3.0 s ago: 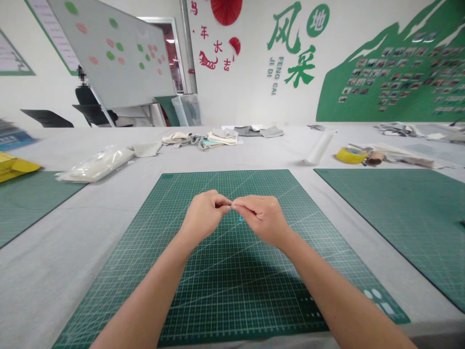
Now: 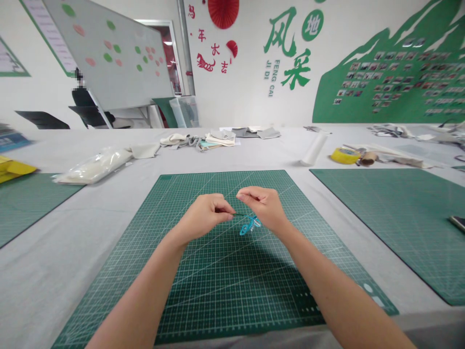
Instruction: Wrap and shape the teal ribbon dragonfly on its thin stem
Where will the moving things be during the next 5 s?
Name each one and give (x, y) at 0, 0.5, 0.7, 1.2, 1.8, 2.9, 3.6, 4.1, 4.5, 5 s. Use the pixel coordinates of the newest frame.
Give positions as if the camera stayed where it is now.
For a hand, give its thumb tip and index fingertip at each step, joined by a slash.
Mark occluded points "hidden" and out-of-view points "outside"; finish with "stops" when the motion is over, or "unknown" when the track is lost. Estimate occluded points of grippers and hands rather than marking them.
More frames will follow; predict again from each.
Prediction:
teal ribbon dragonfly on a thin stem: (251, 224) (251, 226) (252, 226) (250, 201) (226, 179) (191, 168) (234, 178) (234, 184) (241, 194) (242, 221)
left hand: (232, 216)/(236, 219) (232, 218)/(236, 222) (232, 218)/(237, 221) (229, 202)/(233, 201) (215, 189)/(213, 186) (181, 183)/(181, 180) (221, 191)/(221, 191) (221, 195)/(221, 193) (223, 202)/(227, 201) (227, 213)/(235, 218)
right hand: (239, 195)/(236, 201) (237, 198)/(234, 204) (238, 197)/(238, 202) (235, 203)/(236, 208) (232, 205)/(231, 209) (284, 204)/(282, 213) (222, 211)/(223, 191) (228, 212)/(223, 217) (236, 205)/(229, 205) (237, 198)/(233, 201)

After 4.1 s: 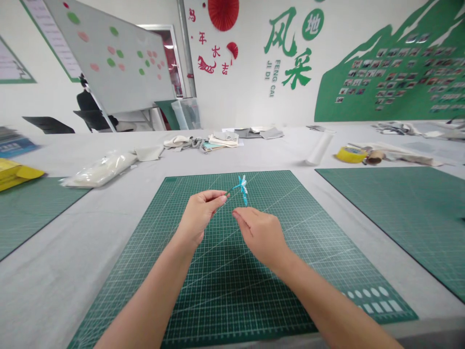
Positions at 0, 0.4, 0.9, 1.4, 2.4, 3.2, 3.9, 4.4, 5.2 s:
teal ribbon dragonfly on a thin stem: (242, 186) (249, 196) (252, 223) (255, 231) (236, 185) (246, 196) (248, 228) (257, 235) (251, 200)
left hand: (230, 197)/(229, 195) (232, 204)/(235, 203) (235, 216)/(244, 220) (235, 220)/(242, 225) (222, 195)/(221, 192) (227, 202)/(230, 202) (233, 217)/(239, 221) (238, 223)/(243, 230) (233, 208)/(235, 204)
right hand: (237, 215)/(231, 219) (245, 207)/(238, 207) (246, 200)/(241, 203) (244, 206)/(244, 208) (232, 213)/(234, 216) (238, 217)/(232, 220) (246, 208)/(239, 211) (246, 200)/(246, 204) (242, 206)/(245, 207)

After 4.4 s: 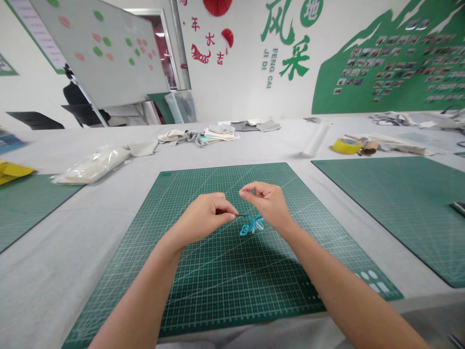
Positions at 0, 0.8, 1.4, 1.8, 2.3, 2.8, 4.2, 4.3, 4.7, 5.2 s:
teal ribbon dragonfly on a thin stem: (251, 225) (246, 191) (247, 182) stops
left hand: (233, 214)/(238, 221) (227, 200)/(230, 196) (237, 198)/(237, 195) (230, 197)/(239, 190) (236, 198)/(237, 195) (237, 198)/(237, 196) stops
right hand: (241, 192)/(241, 195) (238, 197)/(240, 199) (232, 196)/(231, 189) (237, 192)/(242, 191) (235, 192)/(238, 192) stops

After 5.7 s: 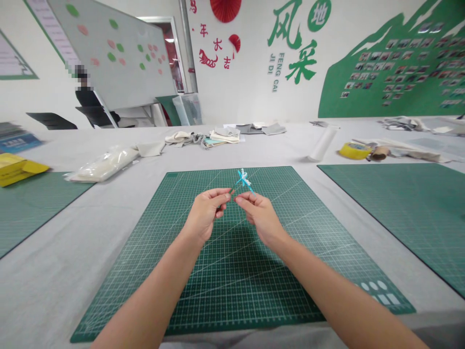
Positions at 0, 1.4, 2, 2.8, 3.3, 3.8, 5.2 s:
teal ribbon dragonfly on a thin stem: (243, 179) (253, 215) (262, 202) (235, 177) (251, 210) (258, 226) (236, 180)
left hand: (233, 197)/(233, 193) (234, 211)/(242, 214) (240, 206)/(241, 205) (224, 190)/(223, 187) (234, 206)/(239, 206) (238, 219)/(244, 222) (224, 191)/(223, 189)
right hand: (236, 198)/(235, 201) (247, 197)/(241, 200) (243, 204)/(246, 203) (238, 205)/(237, 208) (251, 195)/(246, 197) (247, 195)/(245, 196) (240, 203)/(240, 208)

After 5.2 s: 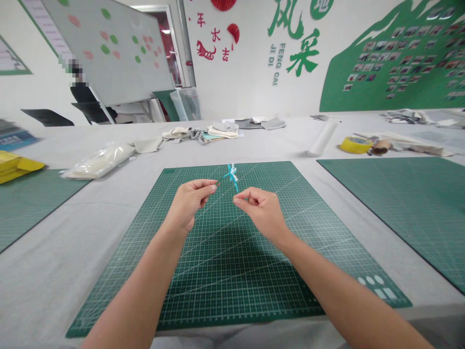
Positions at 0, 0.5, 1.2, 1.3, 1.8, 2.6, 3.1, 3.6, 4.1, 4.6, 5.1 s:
teal ribbon dragonfly on a thin stem: (232, 175) (247, 200) (252, 225) (253, 227) (256, 202) (231, 174) (242, 188) (252, 223) (260, 205) (252, 181) (244, 177)
left hand: (219, 187)/(218, 185) (230, 201)/(231, 200) (234, 217)/(242, 220) (234, 218)/(241, 222) (235, 205)/(234, 204) (219, 188)/(218, 184) (226, 197)/(229, 195) (234, 217)/(242, 219) (236, 208)/(237, 205) (231, 196)/(235, 188) (229, 194)/(230, 185)
right hand: (235, 199)/(236, 204) (243, 195)/(238, 198) (241, 195)/(238, 197) (240, 196)/(239, 199) (236, 204)/(239, 204) (235, 198)/(237, 200) (242, 195)/(235, 198) (240, 194)/(238, 196) (239, 197)/(244, 199) stops

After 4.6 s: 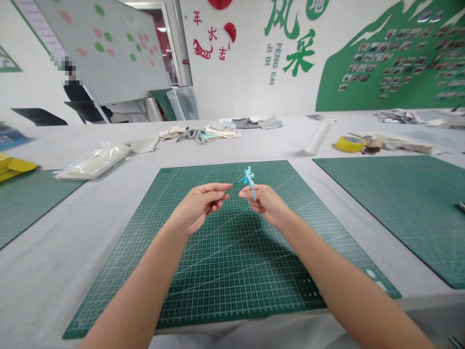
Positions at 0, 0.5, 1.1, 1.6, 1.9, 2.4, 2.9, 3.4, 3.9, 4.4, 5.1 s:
teal ribbon dragonfly on a thin stem: (248, 179) (241, 175) (231, 173) (246, 208) (248, 215) (246, 218) (251, 221) (257, 216) (237, 178) (232, 177) (246, 214)
left hand: (228, 194)/(232, 187) (226, 193)/(227, 184) (218, 189)/(218, 182) (228, 204)/(235, 202) (229, 210)/(239, 210) (228, 209)/(239, 207) (230, 214)/(240, 216) (235, 212)/(239, 215) (225, 190)/(224, 187) (222, 190)/(220, 187) (230, 208)/(237, 209)
right hand: (240, 195)/(243, 195) (239, 195)/(242, 196) (237, 194)/(237, 197) (240, 192)/(235, 194) (239, 192)/(236, 193) (235, 199)/(231, 203) (238, 193)/(236, 196) (238, 197)/(240, 198) (233, 200)/(238, 201) (235, 200)/(232, 204) (240, 192)/(236, 194)

